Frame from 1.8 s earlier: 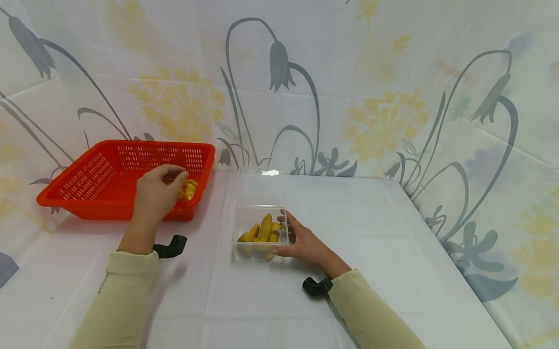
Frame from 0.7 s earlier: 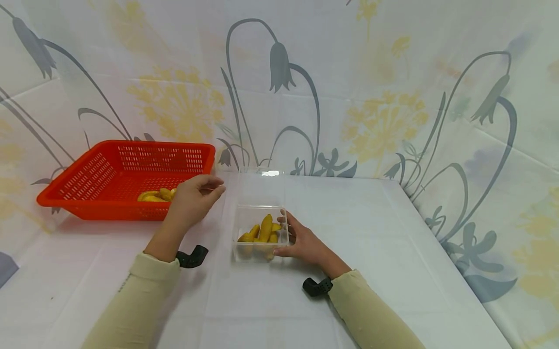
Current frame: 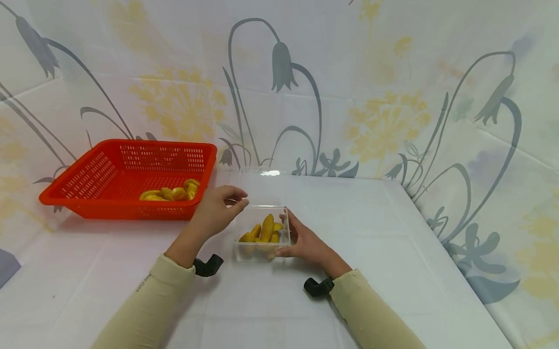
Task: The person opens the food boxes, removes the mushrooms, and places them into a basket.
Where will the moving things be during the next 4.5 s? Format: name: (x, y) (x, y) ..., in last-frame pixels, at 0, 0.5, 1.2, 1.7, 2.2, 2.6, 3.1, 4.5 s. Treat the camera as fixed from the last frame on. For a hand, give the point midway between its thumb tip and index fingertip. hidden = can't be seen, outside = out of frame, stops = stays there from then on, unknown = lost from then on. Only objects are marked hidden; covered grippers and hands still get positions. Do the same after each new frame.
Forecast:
yellow mushroom with thick stem: (266, 230) (266, 230) (266, 230) (266, 230) (268, 226) (268, 226) (266, 227) (258, 209)
left hand: (251, 200) (261, 209) (272, 218) (276, 225) (276, 228) (277, 228) (276, 229) (263, 199)

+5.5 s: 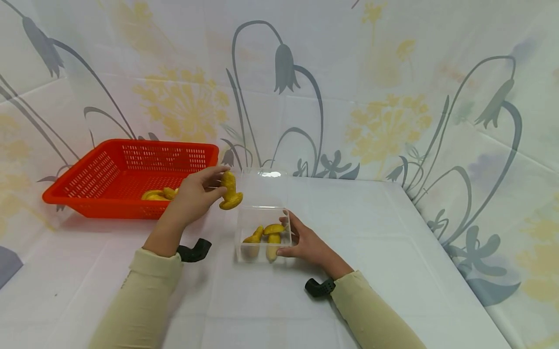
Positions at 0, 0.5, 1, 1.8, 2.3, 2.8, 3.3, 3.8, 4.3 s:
yellow mushroom with thick stem: (230, 191) (213, 186) (199, 185) (181, 181) (177, 176) (172, 175) (182, 175) (190, 188) (190, 188)
left hand: (232, 179) (215, 175) (202, 173) (186, 169) (178, 164) (170, 164) (177, 166) (182, 171) (186, 171)

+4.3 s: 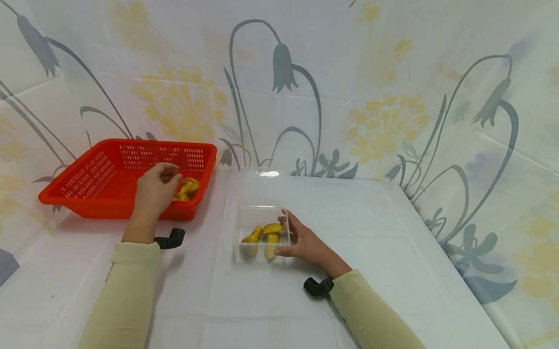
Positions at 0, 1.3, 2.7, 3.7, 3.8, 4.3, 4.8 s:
left hand: (183, 171) (216, 178) (253, 203) (265, 229) (265, 231) (263, 238) (263, 240)

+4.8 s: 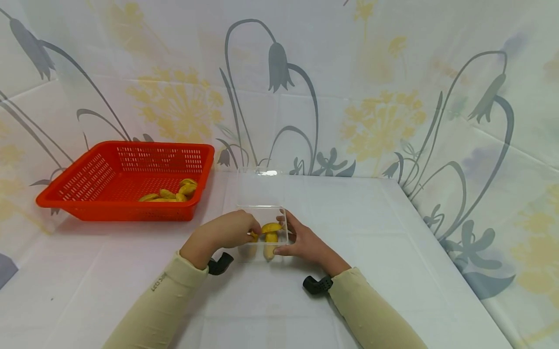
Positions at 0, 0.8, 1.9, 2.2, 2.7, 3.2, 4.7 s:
yellow mushroom with slim stem and brownish cap: (252, 237) (250, 238) (253, 227) (252, 223) (247, 214) (238, 202) (199, 176)
left hand: (261, 240) (260, 240) (261, 237) (258, 232) (253, 224) (243, 211) (207, 185)

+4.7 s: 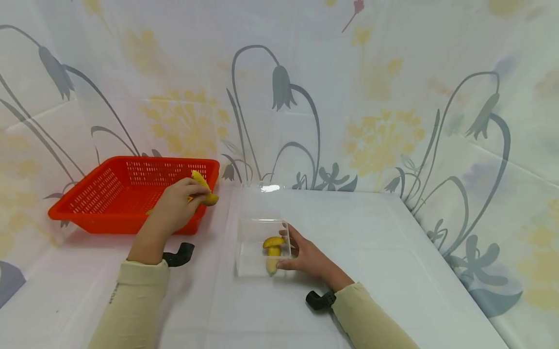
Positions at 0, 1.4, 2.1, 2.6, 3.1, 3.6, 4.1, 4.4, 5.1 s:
yellow mushroom with slim stem and brownish cap: (204, 188) (183, 189) (181, 197) stops
left hand: (213, 197) (190, 194) (184, 194) (189, 195) (201, 194) (214, 196) (232, 203) (242, 208) (260, 224)

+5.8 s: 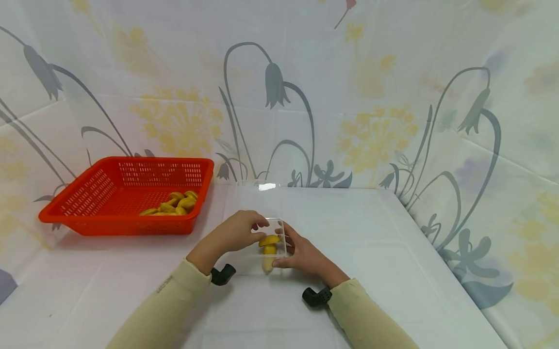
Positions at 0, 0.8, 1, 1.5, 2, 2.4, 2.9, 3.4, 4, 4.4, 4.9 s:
yellow mushroom with wide cap: (269, 251) (269, 251) (270, 252) (270, 251) (267, 247) (266, 243) (262, 233) (249, 221) (226, 208) (210, 201) (194, 196)
left hand: (270, 233) (278, 241) (278, 242) (278, 242) (275, 237) (275, 232) (270, 223) (255, 211) (231, 199) (214, 193) (197, 188)

